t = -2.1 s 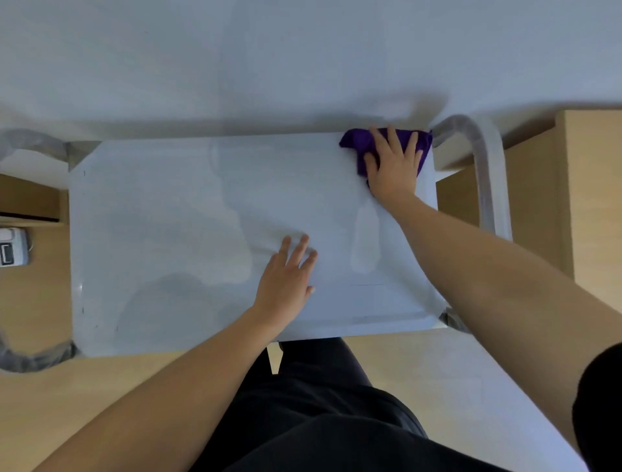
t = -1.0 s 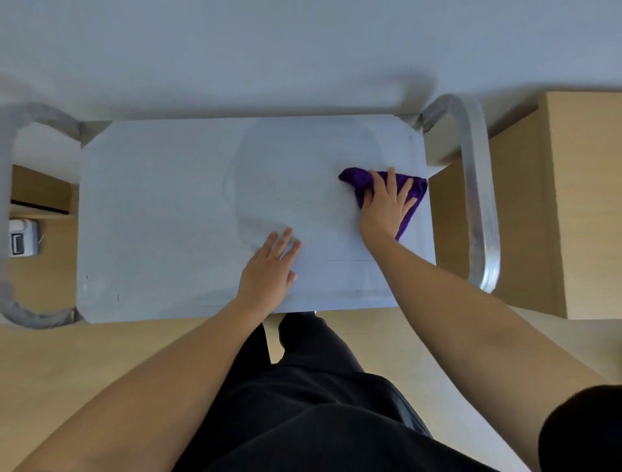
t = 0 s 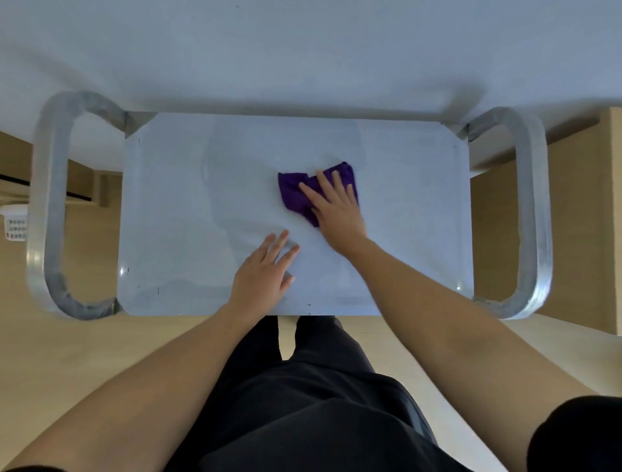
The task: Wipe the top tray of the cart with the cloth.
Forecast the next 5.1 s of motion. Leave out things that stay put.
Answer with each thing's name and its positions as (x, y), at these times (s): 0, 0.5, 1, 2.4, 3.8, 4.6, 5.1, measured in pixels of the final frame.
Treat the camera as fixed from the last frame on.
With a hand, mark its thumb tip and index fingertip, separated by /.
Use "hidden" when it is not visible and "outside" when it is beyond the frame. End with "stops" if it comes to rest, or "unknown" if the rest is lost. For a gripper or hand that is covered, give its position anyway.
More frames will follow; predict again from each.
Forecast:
purple cloth: (317, 191) (244, 192) (215, 164) (409, 244) (390, 268) (388, 273) (378, 267)
left hand: (289, 280)/(293, 248) (231, 280)/(233, 252) (179, 282)/(180, 257) (331, 286)/(344, 265) (368, 255)/(351, 234) (362, 273)/(359, 262) (347, 255)/(333, 242)
right hand: (315, 209)/(306, 181) (233, 211)/(222, 178) (198, 176)/(196, 147) (394, 260)/(398, 236) (415, 263)/(422, 242) (402, 274)/(412, 272) (393, 265)/(405, 244)

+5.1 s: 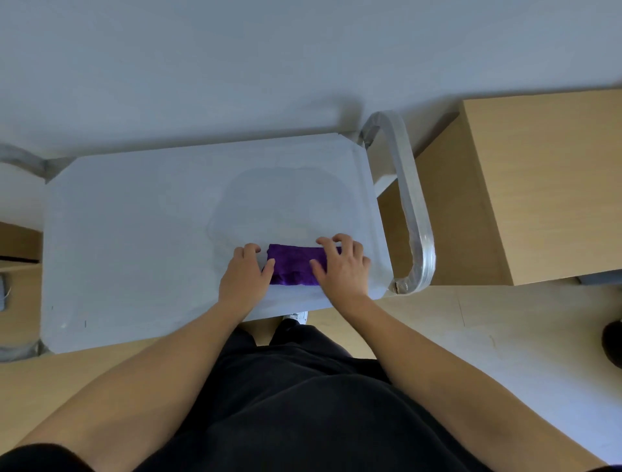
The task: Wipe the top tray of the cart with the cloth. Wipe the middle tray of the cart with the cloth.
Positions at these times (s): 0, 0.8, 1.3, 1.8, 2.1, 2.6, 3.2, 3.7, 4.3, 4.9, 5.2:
purple cloth: (301, 265) (211, 318) (125, 444) (164, 361) (160, 319) (163, 310) (157, 295) (147, 286) (151, 305) (151, 280) (165, 248)
left hand: (271, 259)/(258, 250) (178, 347)/(181, 345) outside/(84, 460) (140, 380)/(140, 364) (151, 342)/(145, 332) (142, 327)/(145, 327) (146, 328)/(150, 326) (146, 331)/(148, 326) (146, 326)/(149, 323) (147, 314)/(149, 317) (148, 312)/(151, 317)
right hand: (313, 260)/(322, 239) (209, 332)/(220, 309) (119, 460)/(133, 428) (162, 369)/(169, 349) (158, 326)/(164, 309) (155, 309)/(148, 291) (157, 302)/(148, 288) (142, 293)/(133, 279) (151, 311)/(141, 298) (151, 286)/(139, 275) (161, 250)/(158, 242)

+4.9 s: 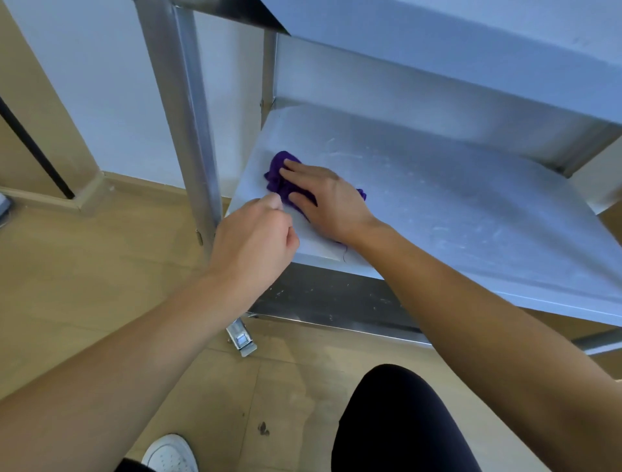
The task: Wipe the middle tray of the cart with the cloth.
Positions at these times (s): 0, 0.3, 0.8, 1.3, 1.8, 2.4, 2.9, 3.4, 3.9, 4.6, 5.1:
purple cloth: (299, 182) (326, 156) (319, 158) (302, 146) (375, 153) (334, 158) (301, 172) (393, 189) (336, 183) (289, 210) (286, 172)
left hand: (282, 225)/(278, 239) (284, 224)/(279, 242) (285, 228)/(285, 235) (283, 229)/(283, 235) (289, 226)/(289, 228) (282, 236)/(285, 234) (284, 230)/(283, 233) (293, 227)/(292, 232) (284, 227)/(286, 230) (258, 237)/(258, 248) (272, 212)/(271, 224)
right hand: (295, 193)/(285, 168) (323, 154)/(318, 148) (329, 157)/(321, 150) (295, 146)/(288, 126) (373, 149)/(367, 133) (333, 144)/(323, 137) (293, 168)/(281, 153) (392, 185)/(380, 169) (336, 175)/(320, 160) (292, 205)/(273, 198) (286, 164)/(270, 155)

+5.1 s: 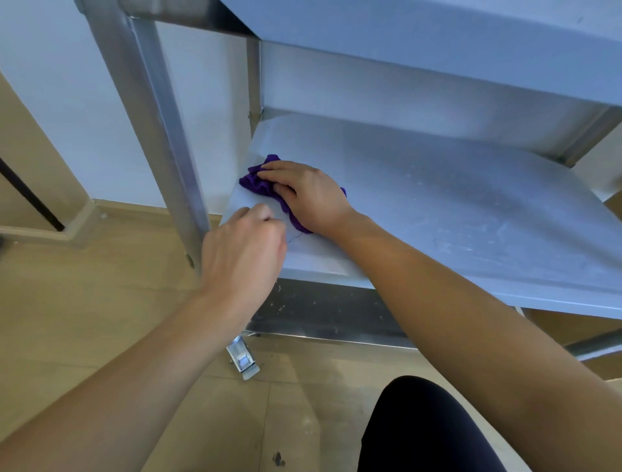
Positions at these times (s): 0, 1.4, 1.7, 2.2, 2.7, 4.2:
purple cloth: (280, 189) (363, 173) (349, 205) (386, 216) (506, 230) (513, 229)
left hand: (268, 234)/(268, 248) (287, 210)/(293, 211) (287, 212)/(288, 213) (373, 255)/(373, 255) (488, 262)/(478, 263) (478, 256)/(479, 251)
right hand: (279, 181)/(262, 172) (367, 166)/(354, 162) (345, 206)/(333, 188) (396, 217)/(378, 200) (513, 229)/(495, 207) (520, 226)/(501, 203)

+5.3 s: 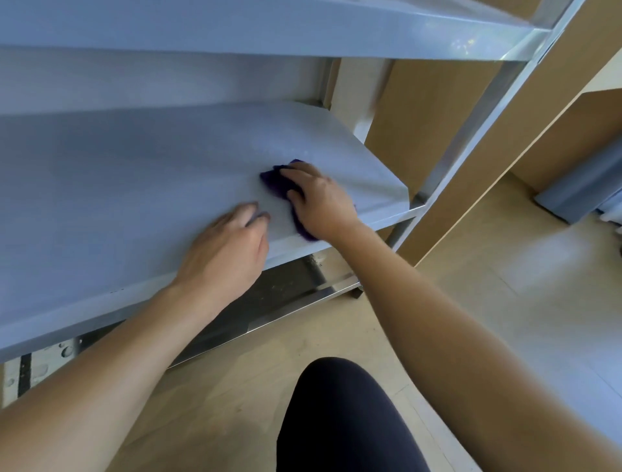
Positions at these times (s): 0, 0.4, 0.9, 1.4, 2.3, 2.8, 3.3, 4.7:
purple cloth: (297, 193) (359, 179) (294, 184) (294, 186) (251, 187) (239, 202) (236, 203) (245, 204)
left hand: (255, 233)/(258, 222) (271, 224)/(274, 215) (270, 226)/(271, 227) (243, 233)/(243, 221) (220, 202)/(208, 160) (211, 213)/(216, 177) (202, 207)/(209, 175) (221, 234)/(220, 168)
right hand: (293, 187)/(284, 166) (368, 173)/(354, 152) (299, 177)/(281, 157) (300, 188)/(283, 166) (261, 181)/(248, 172) (257, 211)/(248, 181) (264, 188)/(248, 179) (256, 208)/(253, 186)

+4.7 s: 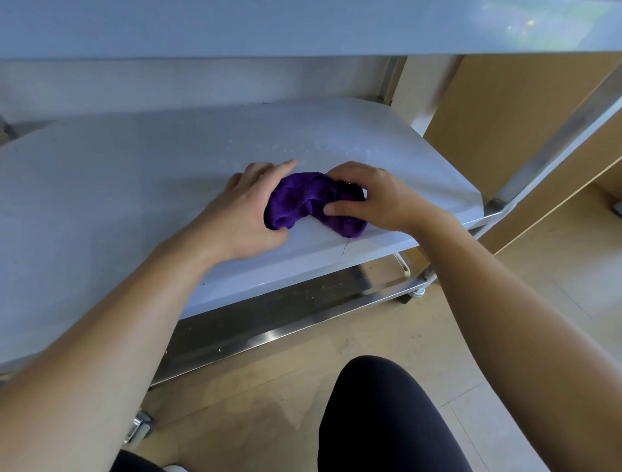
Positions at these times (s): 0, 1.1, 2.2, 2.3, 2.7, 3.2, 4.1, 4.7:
purple cloth: (313, 201) (301, 202) (319, 125) (327, 108) (320, 188) (373, 192) (428, 186) (366, 202)
left hand: (291, 230)/(292, 165) (270, 181)/(273, 170) (273, 99)/(287, 100) (278, 88)/(290, 91) (284, 207)/(287, 184) (275, 234)/(271, 219) (315, 239)/(312, 226) (283, 245)/(285, 226)
right hand: (324, 205)/(320, 183) (319, 200)/(315, 185) (369, 99)/(348, 94) (376, 87)/(352, 81) (330, 163)/(323, 172) (341, 191)/(341, 166) (401, 178)/(402, 162) (331, 198)/(328, 173)

